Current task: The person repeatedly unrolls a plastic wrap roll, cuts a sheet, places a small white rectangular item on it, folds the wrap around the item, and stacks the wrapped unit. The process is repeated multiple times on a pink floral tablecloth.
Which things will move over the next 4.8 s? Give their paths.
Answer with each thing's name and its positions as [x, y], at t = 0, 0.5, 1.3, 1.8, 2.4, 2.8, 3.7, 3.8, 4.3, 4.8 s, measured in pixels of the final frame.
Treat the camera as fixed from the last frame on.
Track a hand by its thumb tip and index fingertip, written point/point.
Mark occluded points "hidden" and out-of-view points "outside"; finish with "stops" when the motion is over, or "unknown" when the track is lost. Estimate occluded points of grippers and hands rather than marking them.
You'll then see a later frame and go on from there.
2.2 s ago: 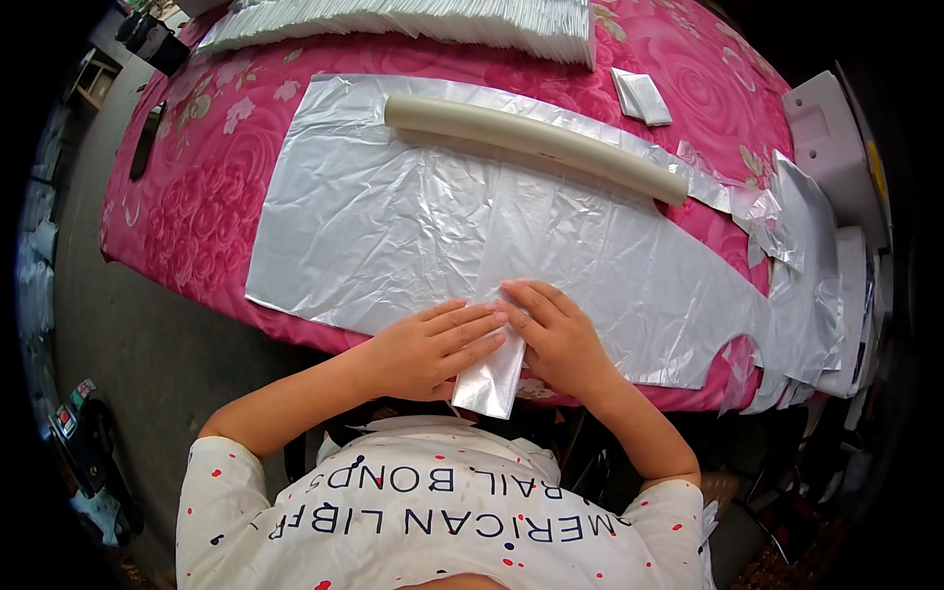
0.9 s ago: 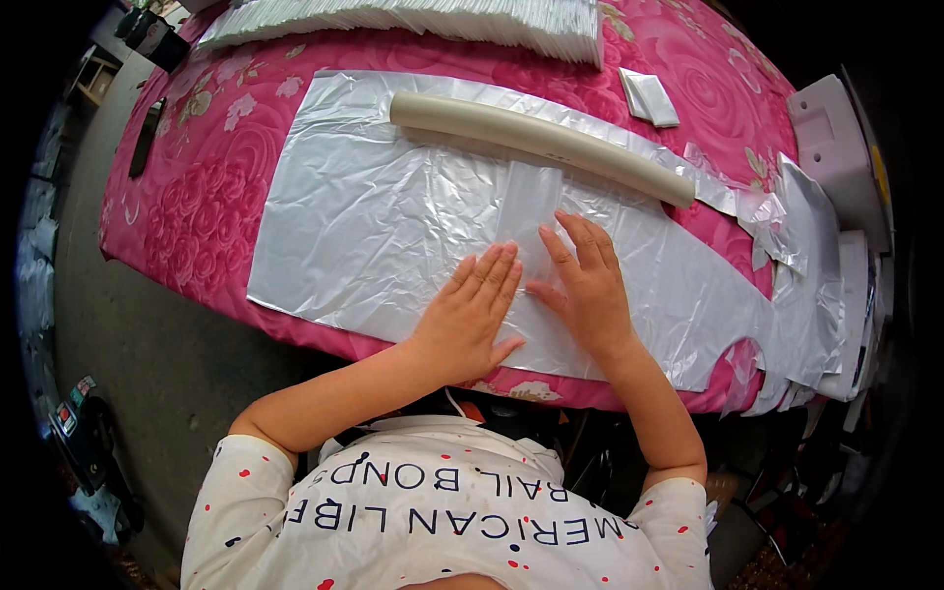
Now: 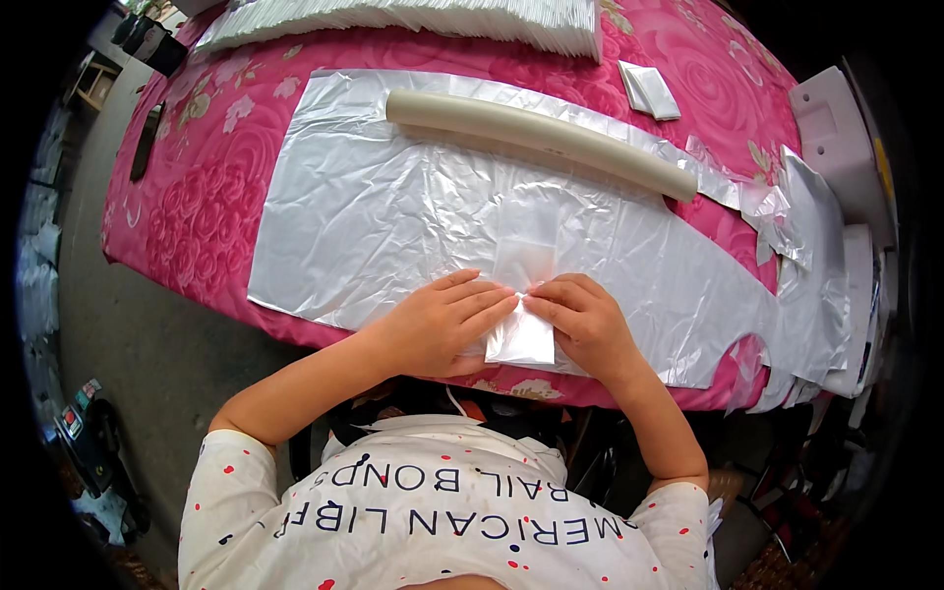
beige plastic tube: [549, 134] [549, 134] [549, 134] [549, 134] [549, 134] [549, 134] [521, 139] [524, 150] [535, 237] [538, 267]
white plastic bag: [522, 299] [527, 249] [537, 245] [520, 232] [374, 390] [663, 106] [664, 95] stops
white plastic bag: [465, 224] [465, 224] [465, 224] [465, 224] [465, 224] [465, 224] [456, 224] [460, 226] [474, 219] [510, 235]
left hand: [487, 346]/[515, 307] [503, 259]/[488, 204] [558, 312]/[535, 209] [476, 344]/[487, 297] [385, 400]/[393, 378] [331, 249]/[323, 207] [311, 130]/[288, 130] [315, 127]/[297, 130] [261, 142]/[248, 141] [296, 167]/[281, 131]
right hand: [548, 317]/[531, 301] [548, 256]/[550, 273] [545, 246]/[556, 271] [493, 245]/[508, 188] [393, 388]/[379, 361] [676, 123]/[672, 117] [627, 204]/[629, 155] [624, 222]/[626, 166] [567, 346]/[600, 261] [510, 357]/[559, 294]

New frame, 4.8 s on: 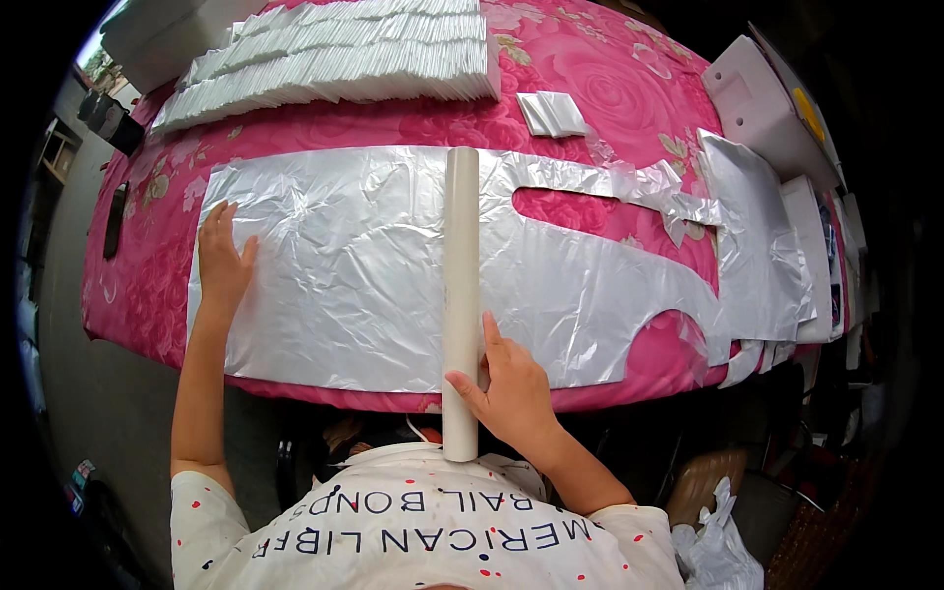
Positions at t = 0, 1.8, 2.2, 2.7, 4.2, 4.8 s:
beige plastic tube: [462, 295] [495, 312] [496, 313] [494, 317] [503, 313] [503, 328]
white plastic bag: [420, 268] [420, 268] [420, 268] [420, 268] [395, 248] [376, 257]
left hand: [249, 238]/[232, 205] [247, 285]/[247, 268] [440, 314]/[456, 268] [469, 325]/[473, 274] [484, 328]/[480, 275] [461, 236]/[461, 201]
right hand: [456, 380]/[492, 317] [494, 437]/[517, 420] [483, 437]/[490, 424] [497, 275]/[506, 306] [253, 277]/[253, 261] [491, 330]/[488, 288]

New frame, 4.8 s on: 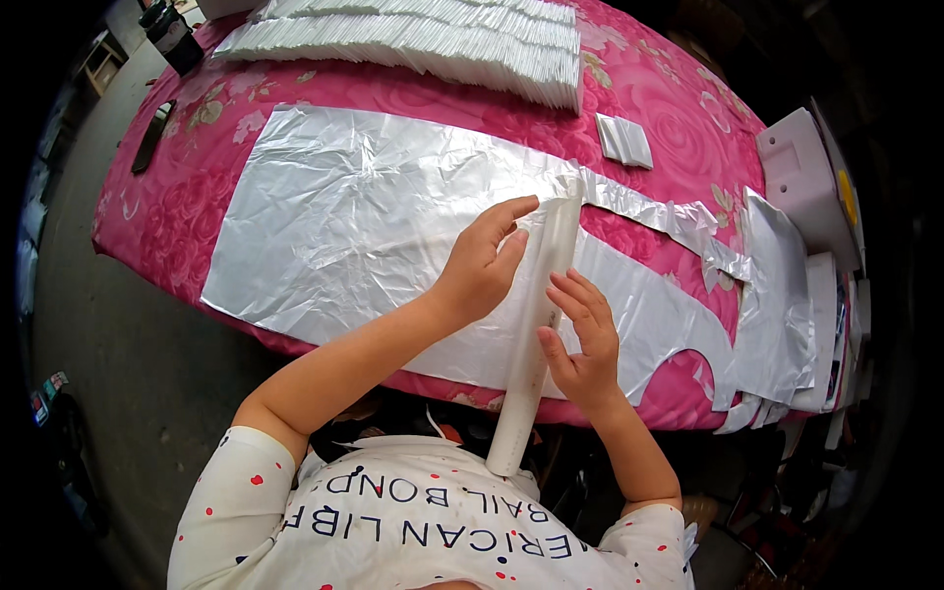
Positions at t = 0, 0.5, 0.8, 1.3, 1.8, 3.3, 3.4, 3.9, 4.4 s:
beige plastic tube: [538, 332] [490, 307] [369, 280] [279, 249] [278, 241] [416, 363] [415, 363] [372, 406] [487, 314]
white plastic bag: [435, 236] [379, 228] [355, 244] [288, 207] [277, 190] [447, 335] [447, 334] [587, 293] [535, 275]
left hand: [527, 235]/[528, 201] [447, 188]/[467, 182] [221, 259]/[250, 239] [249, 351]/[218, 311] [254, 376]/[296, 341] [361, 415]/[386, 411] [362, 419]/[386, 412] [301, 452]/[320, 433] [453, 322]/[475, 283]
right hand: [536, 331]/[545, 290] [441, 349]/[436, 289] [352, 382]/[322, 334] [244, 255]/[235, 216] [238, 204]/[260, 178] [534, 256]/[535, 263] [531, 258]/[537, 269] [667, 233]/[666, 243] [587, 201]/[587, 208]

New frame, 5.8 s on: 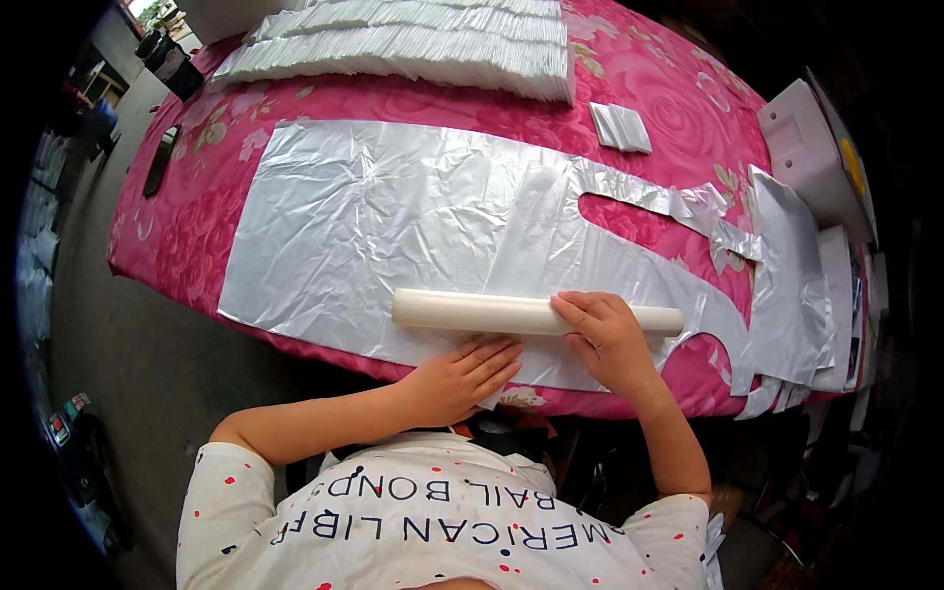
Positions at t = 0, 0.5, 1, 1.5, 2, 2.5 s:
beige plastic tube: [540, 316] [547, 168] [542, 174] stops
white plastic bag: [519, 273] [512, 283] [505, 319] [508, 333] [524, 246] [520, 248]
left hand: [482, 406]/[515, 361] [483, 406]/[516, 375] [465, 399]/[500, 375] [487, 354]/[499, 288] [514, 356]/[513, 283] [490, 314]/[503, 289]
right hand: [577, 334]/[562, 296] [562, 189]/[552, 155] [529, 353]/[504, 322] [534, 321]/[527, 304] [532, 283]/[535, 288] [532, 299]/[526, 255]

